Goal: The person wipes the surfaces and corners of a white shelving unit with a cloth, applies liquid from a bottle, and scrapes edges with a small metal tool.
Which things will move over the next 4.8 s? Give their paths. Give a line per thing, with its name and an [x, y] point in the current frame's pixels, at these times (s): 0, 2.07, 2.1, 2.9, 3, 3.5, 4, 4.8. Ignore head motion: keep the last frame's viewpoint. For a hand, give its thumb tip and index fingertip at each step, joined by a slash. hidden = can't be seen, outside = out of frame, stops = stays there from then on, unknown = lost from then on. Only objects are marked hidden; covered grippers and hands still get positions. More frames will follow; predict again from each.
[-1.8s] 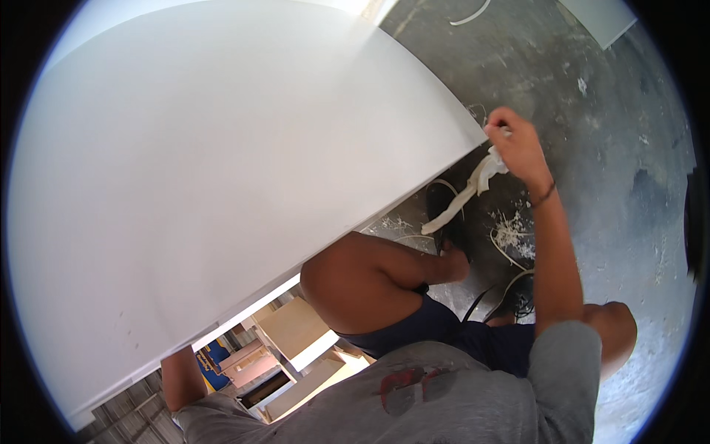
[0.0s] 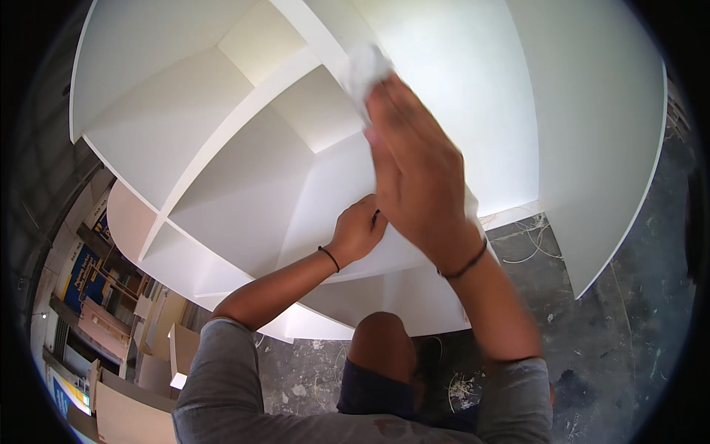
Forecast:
white cloth rag: [366, 72] [469, 146] [474, 160] [474, 217] [477, 220] [497, 229] [459, 260] [442, 322]
blue plastic bottle: hidden [206, 215] [206, 215] [202, 239] [201, 242] [199, 256] [329, 289] [403, 297]
left hand: [382, 213]/[385, 205] [394, 198]/[380, 183] [387, 201]/[374, 186] [230, 210]/[210, 215] [233, 211]/[218, 213] [188, 252]/[187, 253] [331, 317]/[340, 261] [397, 319]/[390, 278]
right hand: [378, 128]/[371, 92] [449, 186]/[468, 152] [449, 182]/[468, 146] [454, 227]/[464, 205] [457, 228]/[467, 203] [466, 238]/[485, 205] [466, 262]/[468, 244] [464, 286]/[459, 283]

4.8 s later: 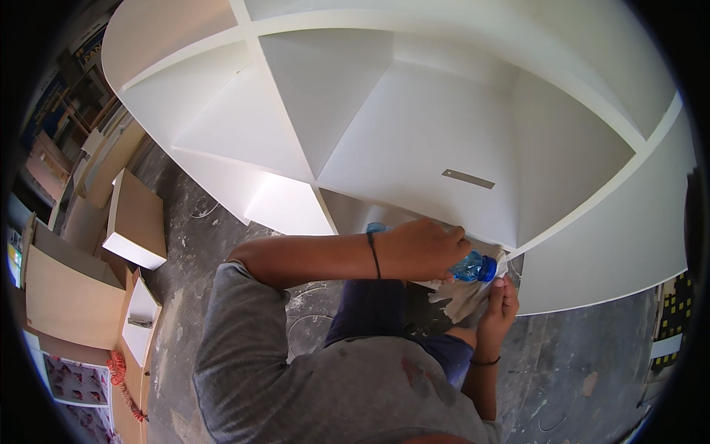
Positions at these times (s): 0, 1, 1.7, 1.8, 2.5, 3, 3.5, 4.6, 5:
white cloth rag: [466, 295] [498, 271] [468, 293] [468, 293] [483, 282] [502, 285] [509, 285] [496, 27] [461, 30]
blue plastic bottle: [457, 265] [460, 240] [448, 258] [447, 259] [452, 254] [403, 121] [426, 127] stops
left hand: [447, 282]/[457, 245] [450, 266]/[464, 220] [431, 277]/[450, 242] [431, 278]/[449, 242] [447, 273]/[458, 231] [401, 111]/[389, 93] [392, 141]/[346, 102] [530, 10]/[524, 4] [536, 35]/[530, 31]
right hand: [499, 280]/[491, 273] [527, 259]/[515, 249] [488, 281]/[482, 270] [490, 280]/[482, 270] [509, 278]/[501, 267] [529, 281]/[520, 268] [529, 283]/[528, 267] [519, 218]/[524, 204] [513, 217]/[511, 212]

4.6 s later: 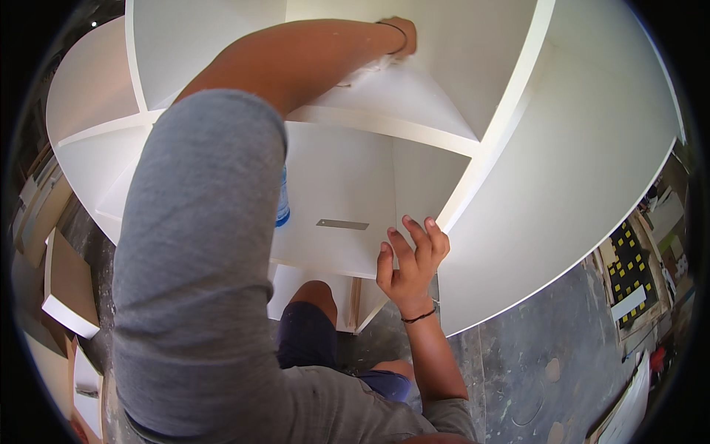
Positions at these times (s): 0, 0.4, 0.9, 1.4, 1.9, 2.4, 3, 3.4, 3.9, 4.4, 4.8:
white cloth rag: [368, 71] [336, 80] [286, 102] [278, 111] [296, 104] [306, 101] [375, 106] [380, 124] [392, 123] [392, 122] [394, 129]
left hand: [401, 48]/[398, 43] [408, 71]/[404, 68] [419, 85]/[426, 85] [429, 86]/[439, 90] [415, 75]/[417, 82] [424, 68]/[414, 73] [441, 66]/[445, 79] [442, 85]/[426, 93] [432, 80]/[420, 88] [444, 80]/[422, 91] [439, 86]/[426, 93]
right hand: [389, 247]/[390, 234] [386, 248]/[382, 243] [385, 252]/[381, 252] [393, 248]/[388, 244] stops

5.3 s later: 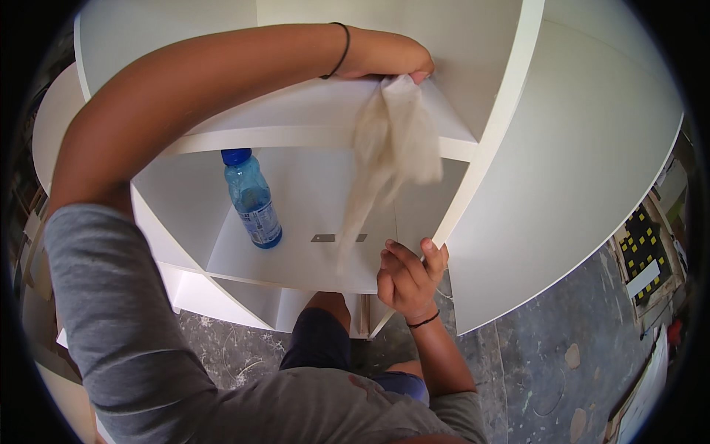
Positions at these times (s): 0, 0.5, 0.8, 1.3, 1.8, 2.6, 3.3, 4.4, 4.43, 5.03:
white cloth rag: [394, 135] [394, 133] [393, 188] [397, 108] [421, 116] [434, 209] [410, 192] [429, 204] [426, 208] [433, 211]
left hand: [427, 73]/[408, 85] [429, 78]/[419, 84] [463, 93]/[419, 115] [410, 62]/[407, 71] [419, 56]/[410, 72] [481, 196]/[443, 106] [471, 176]/[429, 105] [521, 161]/[504, 172] [518, 157]/[503, 170] [491, 123]/[480, 135]
right hand: [390, 262]/[385, 257] [389, 262]/[383, 255] [392, 268]/[387, 260] [386, 274]/[381, 267] [386, 275]/[383, 271] [397, 283]/[399, 281] [388, 266]/[386, 261] unknown

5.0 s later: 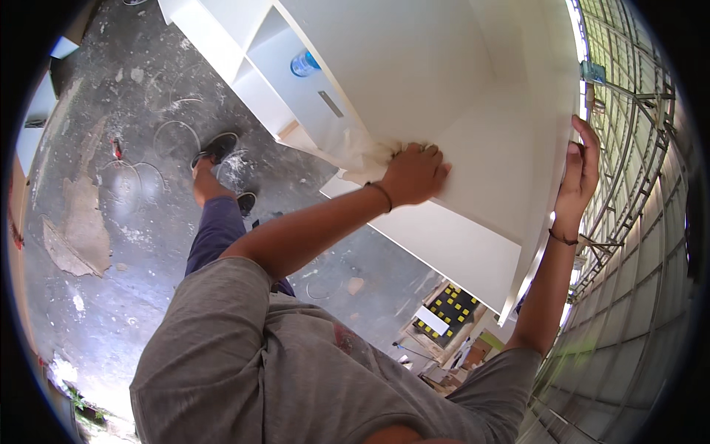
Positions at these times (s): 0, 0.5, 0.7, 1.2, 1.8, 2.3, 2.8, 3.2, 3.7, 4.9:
white cloth rag: [377, 158] [438, 132] [423, 132] [334, 175] [380, 137] [425, 128] [461, 123] [418, 146] [433, 135] [424, 141]
left hand: [440, 172]/[433, 166] [422, 139]/[431, 126] [405, 157]/[409, 140] [326, 150]/[342, 146] [468, 138]/[459, 138] [473, 118]/[471, 109] [476, 113]/[476, 100] [463, 125]/[466, 117] [458, 117]/[461, 113] [453, 125]/[454, 124]

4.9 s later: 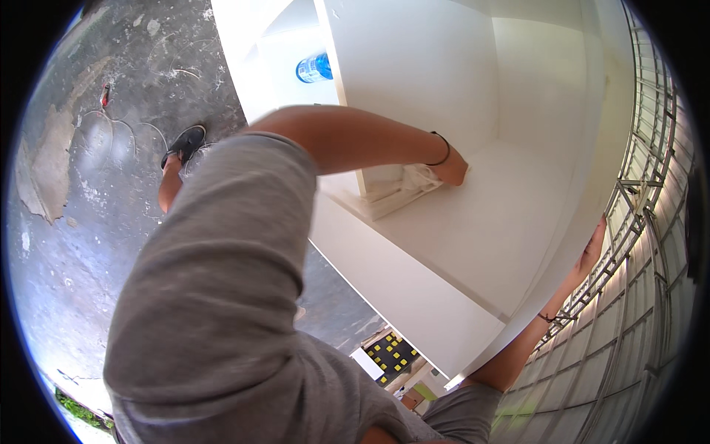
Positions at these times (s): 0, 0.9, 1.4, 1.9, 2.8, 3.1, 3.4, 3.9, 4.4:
white cloth rag: [408, 185] [340, 198] [397, 258] [418, 284] [291, 305] [301, 237] [227, 205] [235, 169] [254, 227]
left hand: [442, 176]/[444, 176] [393, 196]/[415, 183] [395, 248]/[442, 223] [419, 279]/[464, 259] [326, 298]/[355, 282] [300, 176]/[309, 176] [291, 218]/[293, 225] [268, 118]/[268, 98] [314, 78]/[320, 65]
right hand: [586, 219]/[584, 197] [570, 190]/[569, 175] [562, 181]/[564, 166] [558, 169]/[561, 159] [306, 306]/[303, 284] [355, 297]/[342, 288] [290, 233]/[310, 207] [245, 215]/[249, 216] [226, 256]/[247, 240]

